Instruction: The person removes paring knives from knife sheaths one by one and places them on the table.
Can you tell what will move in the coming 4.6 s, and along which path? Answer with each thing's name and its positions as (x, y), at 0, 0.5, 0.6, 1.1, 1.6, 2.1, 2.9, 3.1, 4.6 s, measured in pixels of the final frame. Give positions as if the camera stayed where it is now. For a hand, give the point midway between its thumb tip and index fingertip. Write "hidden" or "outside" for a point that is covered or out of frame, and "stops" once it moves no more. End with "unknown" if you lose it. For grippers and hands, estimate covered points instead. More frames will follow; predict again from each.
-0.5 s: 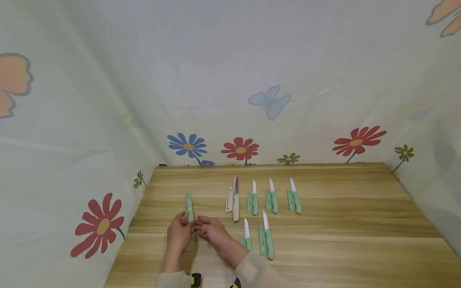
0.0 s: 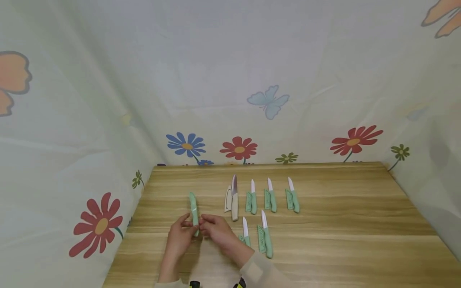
green-handled paring knife with white blade: (195, 218) (211, 223) (214, 225) (235, 234) (249, 239) (262, 245) (269, 249) (269, 249) (266, 255)
mint green knife sheath: (193, 202) (207, 207) (210, 209) (232, 216) (246, 221) (260, 226) (267, 229) (267, 230) (261, 232)
left hand: (198, 218) (218, 227) (221, 229) (240, 238) (254, 245) (267, 251) (273, 255) (273, 256) (266, 233)
right hand: (206, 218) (217, 225) (220, 227) (240, 236) (256, 243) (268, 248) (275, 252) (274, 253) (270, 256)

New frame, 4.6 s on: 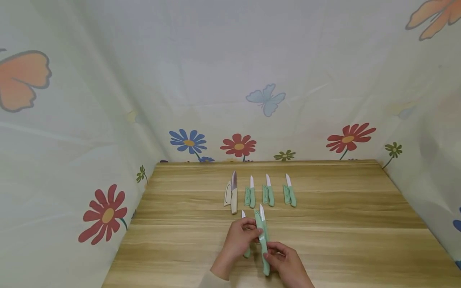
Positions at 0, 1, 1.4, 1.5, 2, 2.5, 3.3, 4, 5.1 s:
green-handled paring knife with white blade: (264, 245) (261, 251) (260, 252) (260, 252) (263, 253) (270, 248) (289, 238) (289, 232) hidden
mint green knife sheath: (259, 223) (254, 220) (250, 217) (249, 216) (247, 218) (262, 233) (274, 233) (282, 232) hidden
left hand: (264, 225) (258, 221) (255, 218) (254, 217) (253, 219) (266, 232) (276, 228) (284, 228) unknown
right hand: (267, 246) (265, 253) (265, 255) (264, 255) (266, 255) (272, 249) (291, 238) (292, 229) unknown

